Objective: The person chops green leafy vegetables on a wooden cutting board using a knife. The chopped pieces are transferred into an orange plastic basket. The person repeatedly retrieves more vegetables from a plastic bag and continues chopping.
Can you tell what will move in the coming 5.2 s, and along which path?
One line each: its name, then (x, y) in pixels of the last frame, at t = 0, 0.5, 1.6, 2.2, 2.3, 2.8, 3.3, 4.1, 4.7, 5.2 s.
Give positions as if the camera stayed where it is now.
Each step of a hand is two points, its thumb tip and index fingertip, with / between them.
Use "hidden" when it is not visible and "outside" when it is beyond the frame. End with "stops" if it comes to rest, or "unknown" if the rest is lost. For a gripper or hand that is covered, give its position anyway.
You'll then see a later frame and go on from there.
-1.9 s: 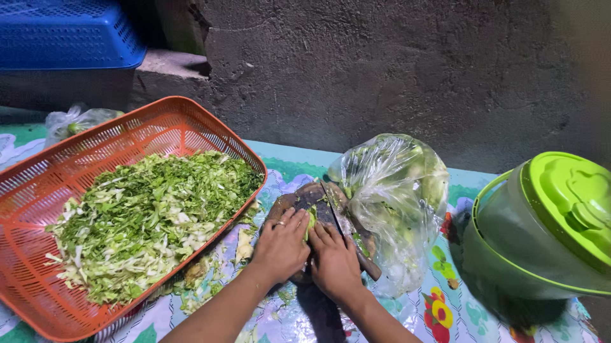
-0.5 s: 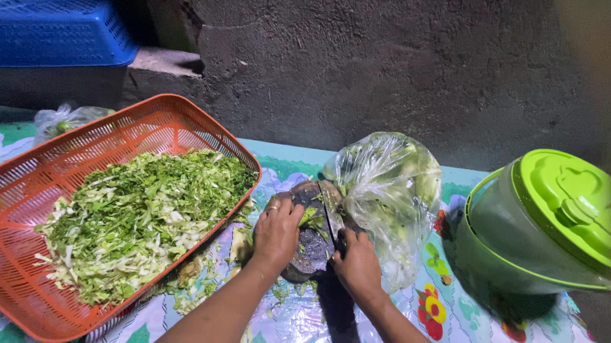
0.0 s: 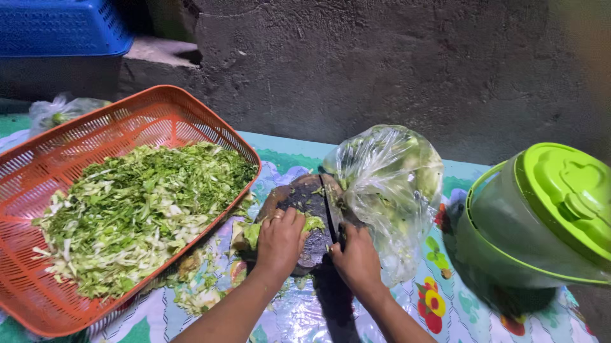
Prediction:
dark-handled kitchen knife: (333, 221) (311, 236) (349, 221) (346, 217) (349, 217) (347, 212) (350, 218) (316, 236) (314, 223) (307, 228)
left hand: (308, 236)/(303, 225) (303, 234)/(302, 220) (307, 234)/(298, 215) (309, 230)/(300, 208) (308, 228)/(301, 207) (304, 233)/(299, 200) (308, 231)/(303, 219) (306, 234)/(303, 221) (304, 226)/(303, 219) (298, 220)/(300, 210)
right hand: (337, 245)/(346, 224) (317, 268)/(324, 251) (348, 257)/(354, 246) (340, 247)/(349, 235) (346, 251)/(350, 238) (310, 223)/(314, 219) (350, 238)/(362, 223) (323, 256)/(327, 248) (324, 245)/(322, 234) (317, 258)/(318, 241)

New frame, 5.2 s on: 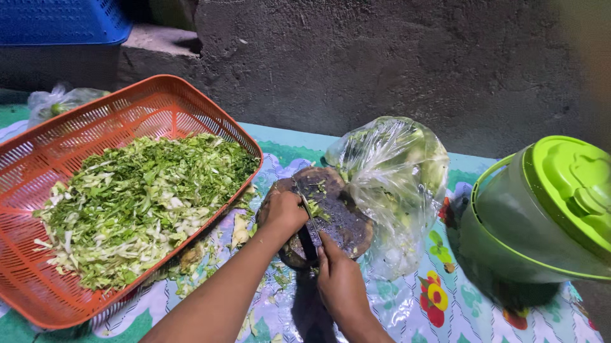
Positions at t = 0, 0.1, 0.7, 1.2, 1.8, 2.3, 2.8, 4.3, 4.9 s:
left hand: (302, 213)/(304, 203) (300, 214)/(302, 203) (304, 211)/(306, 202) (304, 216)/(300, 206) (304, 212)/(303, 204) (297, 202)/(297, 198) (300, 210)/(297, 208) (304, 224)/(303, 215) (299, 214)/(295, 209)
right hand: (321, 251)/(323, 234) (321, 250)/(322, 232) (325, 231)/(324, 220) (326, 252)/(325, 236) (325, 233)/(323, 223) (334, 241)/(331, 237) (326, 244)/(327, 234) (326, 241)/(326, 232) (326, 249)/(326, 238)

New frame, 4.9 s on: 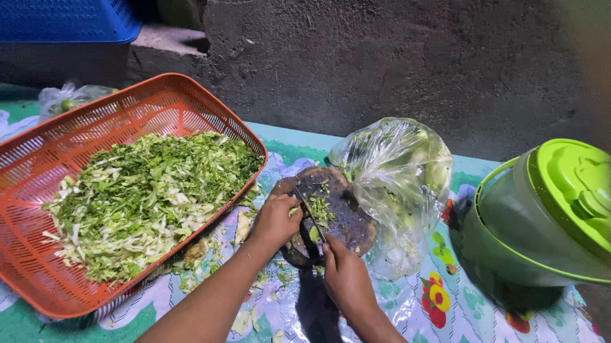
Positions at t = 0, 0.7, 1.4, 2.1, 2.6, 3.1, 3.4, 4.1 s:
dark-handled kitchen knife: (315, 225) (306, 210) (318, 231) (315, 224) (316, 230) (318, 215) (317, 220) (311, 225)
right hand: (327, 247)/(327, 236) (316, 229)/(317, 222) (330, 255)/(330, 243) (326, 248)/(325, 237) (326, 248)/(326, 240) (330, 233)/(325, 239) (332, 243)/(331, 239) (321, 246)/(321, 241)

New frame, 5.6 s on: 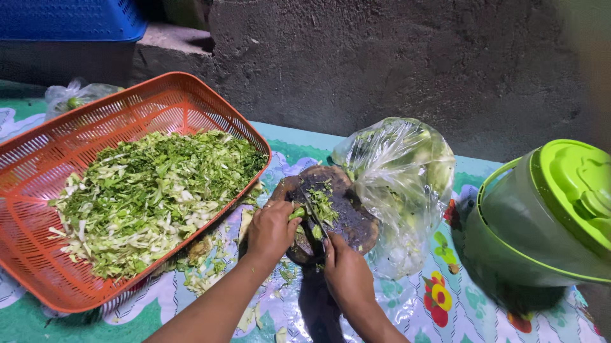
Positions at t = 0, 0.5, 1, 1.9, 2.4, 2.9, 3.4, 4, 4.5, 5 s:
dark-handled kitchen knife: (318, 221) (313, 229) (306, 213) (315, 227) (312, 226) (316, 218) (313, 222) (311, 225) (315, 216) (311, 224)
right hand: (327, 242)/(329, 236) (323, 256)/(324, 245) (312, 230)/(314, 229) (330, 251)/(330, 247) (322, 243)/(324, 249) (329, 236)/(328, 240) (325, 258)/(322, 230) (324, 261)/(319, 233) (327, 235)/(325, 217) (325, 258)/(321, 232)

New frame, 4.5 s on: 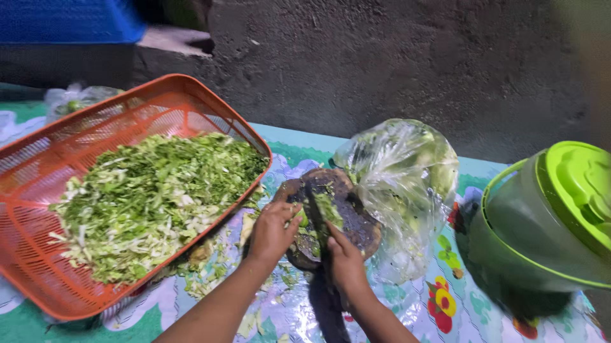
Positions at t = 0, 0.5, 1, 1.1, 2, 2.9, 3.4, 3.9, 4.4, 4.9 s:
dark-handled kitchen knife: (318, 219) (314, 227) (303, 206) (308, 211) (309, 225) (310, 228) (301, 213) (315, 222) (312, 229) (310, 217)
right hand: (330, 238)/(328, 220) (328, 263)/(324, 236) (314, 239)/(309, 213) (318, 234)/(315, 214) (316, 249)/(313, 224) (323, 257)/(318, 233) (309, 242)/(306, 217) (327, 251)/(326, 231) (317, 257)/(316, 231) (320, 235)/(317, 218)

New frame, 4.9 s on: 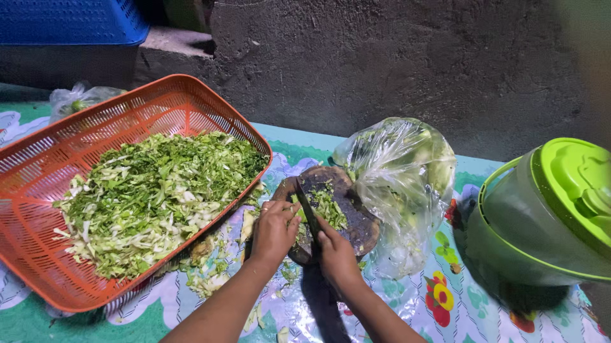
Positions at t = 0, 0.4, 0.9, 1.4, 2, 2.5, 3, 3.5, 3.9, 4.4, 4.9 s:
dark-handled kitchen knife: (311, 215) (314, 224) (312, 233) (312, 214) (312, 227) (307, 211) (314, 232) (308, 217) (312, 226) stops
right hand: (321, 233)/(319, 216) (326, 251)/(323, 230) (319, 259)/(317, 236) (322, 229)/(320, 212) (323, 259)/(322, 236) (314, 231)/(313, 215) (326, 263)/(325, 241) (315, 234)/(315, 218) (326, 252)/(324, 236) (314, 252)/(315, 234) (326, 249)/(324, 234)

